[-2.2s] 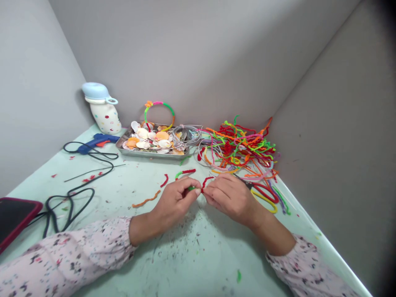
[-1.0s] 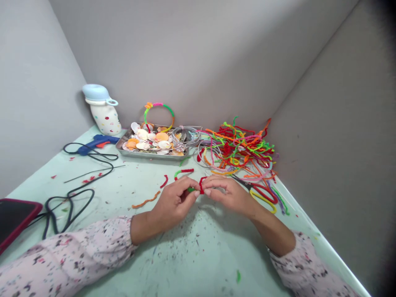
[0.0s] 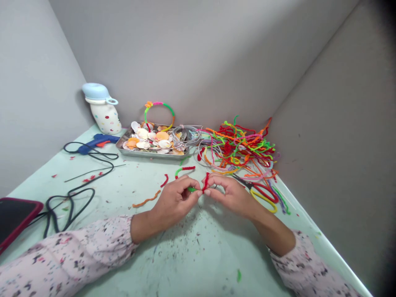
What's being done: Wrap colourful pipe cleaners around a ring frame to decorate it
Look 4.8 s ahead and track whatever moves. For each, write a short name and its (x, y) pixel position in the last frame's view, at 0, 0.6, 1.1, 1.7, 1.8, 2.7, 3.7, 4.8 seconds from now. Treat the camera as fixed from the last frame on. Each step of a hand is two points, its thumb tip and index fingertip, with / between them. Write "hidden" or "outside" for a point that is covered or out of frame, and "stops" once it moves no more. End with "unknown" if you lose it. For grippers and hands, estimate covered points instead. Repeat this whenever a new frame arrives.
long red pipe cleaner: (207, 177) (209, 174) (208, 174) (208, 174) (208, 174) (211, 157) (224, 163) (232, 188)
right hand: (205, 190)/(208, 194) (206, 190)/(206, 192) (205, 189)/(204, 189) (205, 189)/(203, 190) (204, 189)/(201, 190) (201, 197)/(198, 171) (205, 195)/(203, 183) (204, 193)/(203, 195)

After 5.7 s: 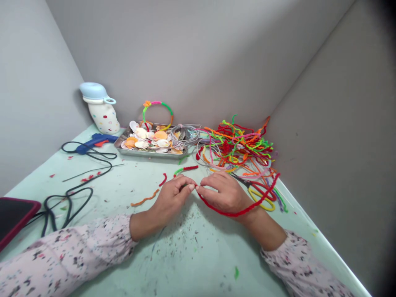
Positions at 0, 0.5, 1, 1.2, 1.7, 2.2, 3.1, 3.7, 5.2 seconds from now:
long red pipe cleaner: (241, 213) (240, 211) (244, 214) (244, 217) (255, 222) (252, 232) (257, 242) (203, 187) (202, 176)
left hand: (193, 185)/(196, 190) (196, 188)/(200, 190) (196, 189)/(194, 191) (196, 190)/(194, 191) (195, 189)/(196, 191) (195, 187)/(194, 191) (196, 189)/(195, 192) (196, 188)/(195, 190) (198, 193)/(196, 192)
right hand: (204, 190)/(199, 193) (204, 187)/(201, 187) (202, 190)/(200, 192) (202, 191)/(200, 193) (202, 191)/(200, 191) (204, 191)/(200, 192) (204, 194)/(203, 196) (204, 191)/(198, 181) (207, 179)/(202, 169)

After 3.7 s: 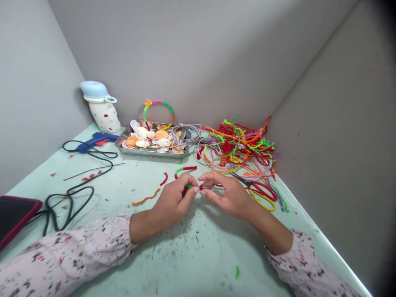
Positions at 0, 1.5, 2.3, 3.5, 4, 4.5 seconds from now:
partly wrapped ring frame: (194, 178) (197, 176) (197, 179) (193, 169) (199, 172) (198, 174)
long red pipe cleaner: (204, 187) (204, 175) (206, 180) (211, 153) (223, 168) (223, 168)
left hand: (197, 188)/(196, 190) (199, 193)/(197, 192) (199, 191)/(203, 195) (193, 180)/(194, 180) (197, 184)/(199, 186) (197, 185)/(198, 185)
right hand: (205, 191)/(199, 181) (208, 179)/(203, 169) (209, 176)/(209, 173) (206, 186)/(202, 180) (203, 185)/(199, 183) (202, 184)/(200, 183)

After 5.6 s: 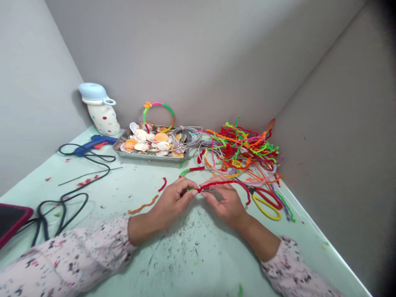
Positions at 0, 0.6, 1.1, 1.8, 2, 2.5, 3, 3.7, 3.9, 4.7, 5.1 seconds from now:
long red pipe cleaner: (229, 182) (229, 190) (225, 208) (231, 228) (231, 229) (238, 229) (241, 229) (246, 241) (241, 241) (204, 185) (210, 181)

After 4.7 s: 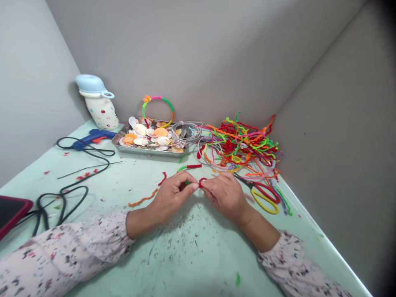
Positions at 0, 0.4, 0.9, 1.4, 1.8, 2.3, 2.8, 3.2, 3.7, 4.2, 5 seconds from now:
long red pipe cleaner: (203, 179) (209, 176) (204, 178) (201, 183) (208, 175) (216, 171) (217, 171) (212, 169) (212, 167) (221, 164) (237, 186)
left hand: (198, 184)/(197, 188) (198, 185)/(196, 190) (196, 184)/(195, 189) (199, 190)/(197, 193) (201, 192)/(199, 194) (203, 190)/(197, 202) (202, 188)/(200, 194) (199, 188)/(200, 191) (198, 187)/(199, 192) (198, 191)/(201, 196) (200, 190)/(201, 190)
right hand: (205, 189)/(201, 187) (205, 189)/(203, 188) (208, 185)/(205, 185) (204, 190)/(203, 188) (207, 190)/(202, 188) (208, 188)/(202, 187) (208, 192)/(205, 188) (207, 193)/(202, 187) (203, 192)/(198, 178) (203, 190)/(201, 174) (206, 190)/(201, 185)

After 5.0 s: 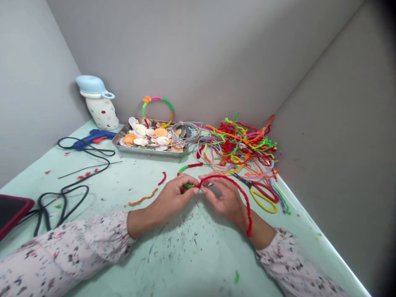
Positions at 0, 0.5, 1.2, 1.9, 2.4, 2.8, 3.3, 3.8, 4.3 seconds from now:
long red pipe cleaner: (236, 185) (232, 189) (234, 196) (232, 207) (221, 230) (217, 236) (218, 231) (214, 234) (214, 233)
left hand: (199, 189)/(200, 189) (197, 188)/(199, 190) (197, 186)/(199, 186) (196, 186)/(199, 189) (196, 185)/(199, 190) (195, 187)/(197, 190) stops
right hand: (205, 189)/(201, 184) (202, 190)/(198, 181) (204, 188)/(200, 186) (205, 191)/(199, 186) (206, 190)/(200, 191) (206, 191)/(198, 192) (205, 189)/(202, 188) stops

